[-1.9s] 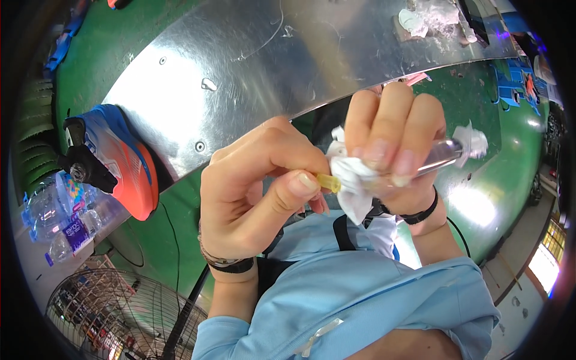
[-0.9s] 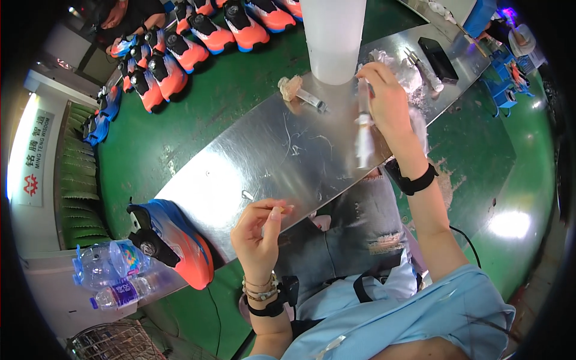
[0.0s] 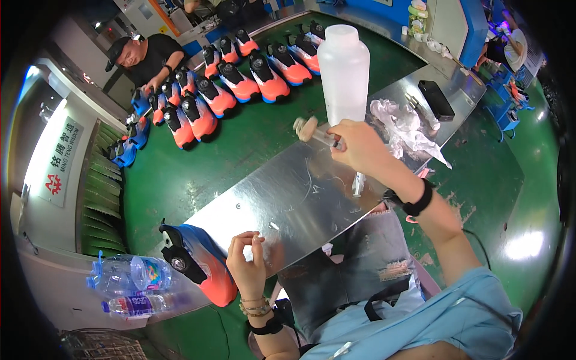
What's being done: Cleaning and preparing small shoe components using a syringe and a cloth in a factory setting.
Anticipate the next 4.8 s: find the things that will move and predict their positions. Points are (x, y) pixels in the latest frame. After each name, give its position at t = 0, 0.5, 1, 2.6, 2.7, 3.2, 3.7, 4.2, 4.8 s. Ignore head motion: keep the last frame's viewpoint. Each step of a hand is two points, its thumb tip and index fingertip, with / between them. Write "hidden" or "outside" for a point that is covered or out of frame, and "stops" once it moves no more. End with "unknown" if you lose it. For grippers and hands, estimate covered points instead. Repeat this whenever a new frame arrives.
large translucent plastic bottle: (344, 76) (344, 76) (344, 76) (319, 109) (327, 115) (396, 257) (378, 276) (379, 287) (375, 293)
syringe with tan tape-wrapped grip: (318, 134) (344, 2) (348, 6) outside outside (492, 144) (419, 205) (414, 224) (418, 234)
left hand: (255, 240)/(255, 245) (283, 237)/(282, 243) (302, 229)/(298, 230) (300, 136)/(188, 35) unknown
right hand: (335, 148)/(334, 137) (345, 19)/outside (348, 21)/outside (312, 78)/(302, 46) (305, 92)/(293, 56) (419, 221)/(417, 174) (416, 225)/(402, 227) (425, 210)/(415, 222) (411, 229)/(406, 221)

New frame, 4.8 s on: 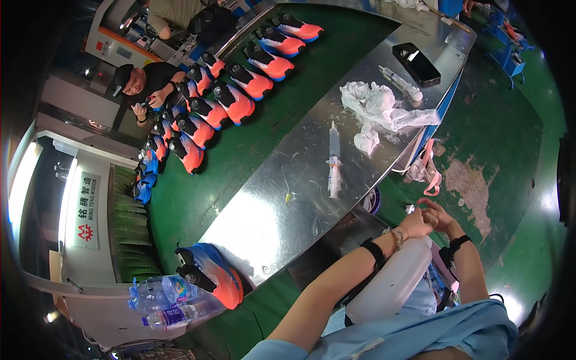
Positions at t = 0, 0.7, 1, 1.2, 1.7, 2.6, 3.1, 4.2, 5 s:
large translucent plastic bottle: (394, 281) (388, 290) (385, 290) (386, 290) (370, 295) (363, 293) (365, 295) (362, 290) (364, 290)
syringe with tan tape-wrapped grip: (428, 219) (425, 221) (424, 224) (426, 220) (415, 223) stops
left hand: (432, 228)/(418, 212) (426, 238)/(417, 221) (424, 234)/(413, 224) (429, 232)/(418, 221) (411, 227)/(407, 218) (417, 222)/(416, 219) (419, 226)/(416, 220) (414, 222)/(414, 221) (415, 216)/(415, 220)
right hand: (425, 212)/(418, 203) (426, 208)/(421, 205) (423, 212)/(419, 213) (425, 207)/(420, 210) (414, 206)/(414, 218) (417, 206)/(415, 213) (418, 206)/(418, 216) stops

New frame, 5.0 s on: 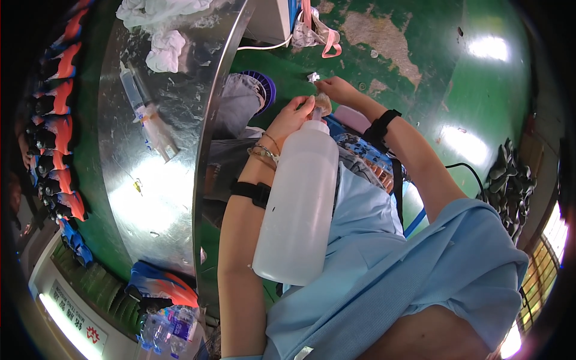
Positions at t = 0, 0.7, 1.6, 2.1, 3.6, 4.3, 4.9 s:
left hand: (313, 98)/(317, 101) (314, 102)/(314, 102) (313, 102)/(313, 103) (310, 103)/(309, 101) (307, 106)/(305, 108) (305, 99)/(307, 105) (302, 102)/(302, 109)

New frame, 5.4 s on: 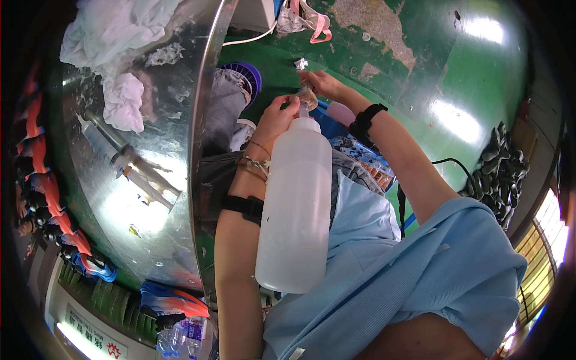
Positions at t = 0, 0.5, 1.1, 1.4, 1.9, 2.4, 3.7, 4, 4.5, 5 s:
large translucent plastic bottle: (295, 207) (295, 207) (293, 215) (295, 212) (295, 210) (292, 209) (290, 210) (289, 210) (285, 211) (282, 215)
left hand: (297, 99)/(296, 101) (296, 100)/(296, 101) (304, 106)/(300, 105) (304, 108)/(298, 102) (306, 107)/(300, 104) (300, 102)/(299, 104) (296, 100)/(299, 104) (294, 101)/(298, 104) (299, 101)/(303, 102) (303, 109)/(301, 105)
right hand: (304, 78)/(294, 74) (305, 81)/(294, 75) (300, 86)/(296, 91) (298, 91)/(295, 94) (301, 81)/(311, 91) (302, 82)/(309, 92) (301, 88)/(301, 92) (302, 88)/(302, 91) (305, 87)/(306, 91) (304, 84)/(308, 91)

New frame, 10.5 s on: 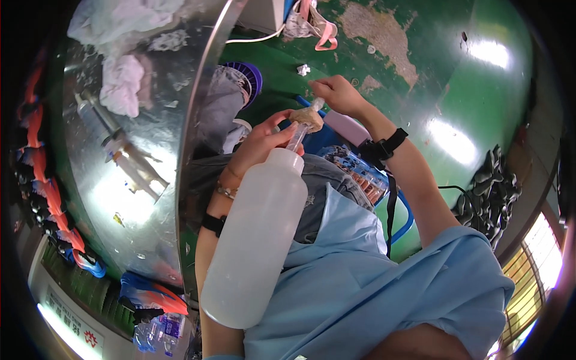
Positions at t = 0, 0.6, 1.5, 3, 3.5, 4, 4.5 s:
large translucent plastic bottle: (256, 239) (254, 239) (263, 238) (261, 231) (269, 230) stops
left hand: (293, 126)/(299, 115) (295, 126)/(298, 118) (299, 127)/(301, 122) (288, 116)/(291, 110) (294, 117)/(294, 118) (295, 121)/(292, 117) (294, 122)/(290, 115)
right hand: (311, 83)/(318, 95) (302, 93)/(309, 105) (306, 96)/(309, 105) (295, 92)/(297, 100) (296, 94)/(298, 104) (296, 96)/(295, 103) (292, 97)/(295, 109)

